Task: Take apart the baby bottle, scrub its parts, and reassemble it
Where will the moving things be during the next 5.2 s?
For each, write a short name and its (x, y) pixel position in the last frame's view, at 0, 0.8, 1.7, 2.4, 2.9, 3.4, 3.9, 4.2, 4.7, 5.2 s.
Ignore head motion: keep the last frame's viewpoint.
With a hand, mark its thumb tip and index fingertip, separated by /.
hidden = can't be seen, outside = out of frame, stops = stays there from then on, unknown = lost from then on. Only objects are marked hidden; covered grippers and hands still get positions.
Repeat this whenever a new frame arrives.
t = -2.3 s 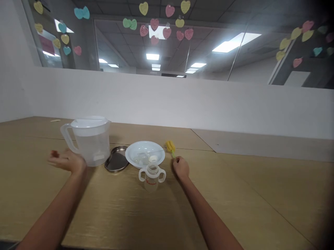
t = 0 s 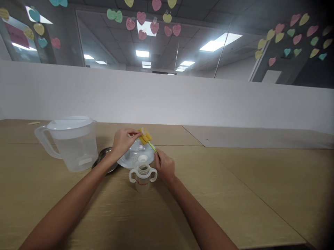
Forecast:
clear nipple with weighted straw: (142, 135) (141, 136) (107, 160) hidden hidden (104, 165) stops
clear bottle cap: hidden hidden hidden hidden (144, 135) (115, 129) (113, 150) (112, 151) (112, 153) (112, 155)
small clear silicone nipple: hidden hidden hidden hidden hidden hidden (135, 161) (135, 161) (136, 148) (124, 129)
left hand: (142, 134)/(141, 134) (140, 135)/(139, 136) (112, 150)/(111, 149) (137, 143)/(139, 137) (146, 136)/(145, 131) (114, 132)/(117, 123) (112, 153)/(115, 148) (118, 151)/(121, 146) (136, 153)/(139, 142) (128, 132)/(125, 128)

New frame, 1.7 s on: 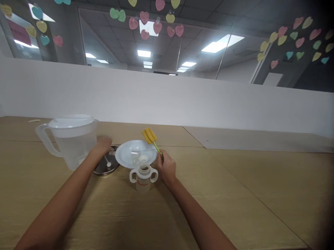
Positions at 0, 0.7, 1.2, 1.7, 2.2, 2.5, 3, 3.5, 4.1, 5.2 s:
clear bottle cap: hidden hidden (146, 135) (116, 128) (113, 149) (113, 150) (113, 152) (112, 155) stops
small clear silicone nipple: hidden hidden hidden hidden (136, 161) (136, 161) (136, 148) (125, 129) (108, 159) (109, 166)
left hand: (112, 150)/(112, 148) (138, 143)/(140, 137) (148, 136)/(146, 131) (115, 132)/(118, 122) (112, 153)/(115, 147) (119, 150)/(121, 146) (137, 153)/(139, 142) (129, 132)/(126, 128) (113, 164)/(109, 162) (110, 161)/(110, 157)

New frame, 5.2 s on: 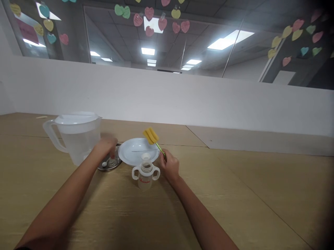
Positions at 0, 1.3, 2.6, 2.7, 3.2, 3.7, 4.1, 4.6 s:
white screw ring: (146, 157) (139, 133) (151, 142) (150, 142) (143, 136) (121, 133) (108, 158) (111, 161)
left hand: (113, 158)/(112, 154) (144, 140)/(141, 123) (151, 149)/(156, 136) (151, 149)/(155, 137) (144, 142)/(147, 131) (121, 139)/(125, 130) (114, 159)/(111, 155) (115, 159)/(114, 155)

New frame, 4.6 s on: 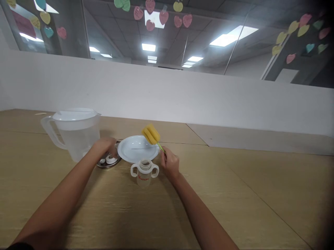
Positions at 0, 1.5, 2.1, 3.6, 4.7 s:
yellow sponge brush with green handle: (155, 140) (145, 137) (152, 148) (156, 130) (168, 138)
baby bottle with two handles: (145, 174) (130, 127) (139, 134) (115, 122) (153, 166)
left hand: (115, 156)/(113, 152) (134, 130)/(139, 117) (146, 140)/(151, 141) (122, 127)/(134, 128) (158, 168)/(164, 143)
right hand: (162, 151)/(160, 148) (157, 152)/(151, 143) (155, 153)/(153, 149) (165, 148)/(161, 142) (172, 149)/(170, 147)

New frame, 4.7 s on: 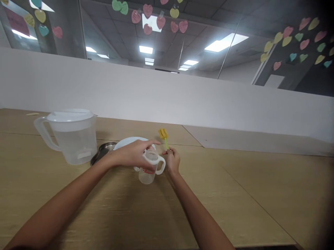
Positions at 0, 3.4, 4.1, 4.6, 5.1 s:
yellow sponge brush with green handle: (165, 139) (160, 151) stops
baby bottle with two handles: (149, 167) (146, 174) stops
clear nipple with weighted straw: hidden (128, 134) (134, 138) (135, 139) (142, 142)
thin wire straw brush: hidden (142, 150) (136, 154) (138, 153) (150, 152)
left hand: (154, 169)/(161, 144) (126, 136)/(126, 135) (134, 138)/(135, 139) (135, 138)/(135, 139) (142, 143)/(144, 141)
right hand: (169, 150)/(166, 148) (145, 179)/(143, 181) (141, 180)/(139, 186) (141, 180)/(139, 181) (161, 167)/(154, 162)

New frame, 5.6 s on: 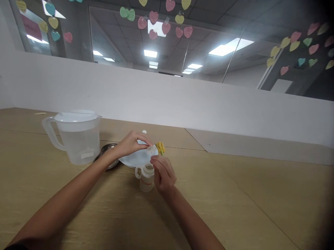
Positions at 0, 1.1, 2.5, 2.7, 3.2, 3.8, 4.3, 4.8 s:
clear nipple with weighted straw: (151, 147) (152, 148) (145, 141) (146, 141) (144, 145) (144, 148) (152, 141) (160, 153)
thin wire straw brush: (152, 154) (156, 154) (169, 150) (169, 150) (169, 150) (168, 147) (160, 148) hidden
left hand: (152, 147)/(153, 148) (153, 148)/(155, 148) (143, 141)/(143, 142) (143, 141)/(144, 143) (144, 146)/(143, 148) (144, 148)/(143, 149) (151, 143)/(150, 146) (161, 158)/(160, 162)
right hand: (156, 167)/(150, 163) (159, 160)/(155, 154) (180, 151)/(176, 152) (179, 151)/(176, 151) (179, 151)/(176, 152) (178, 149)/(175, 148) (168, 147)/(164, 148) (161, 151)/(158, 154)

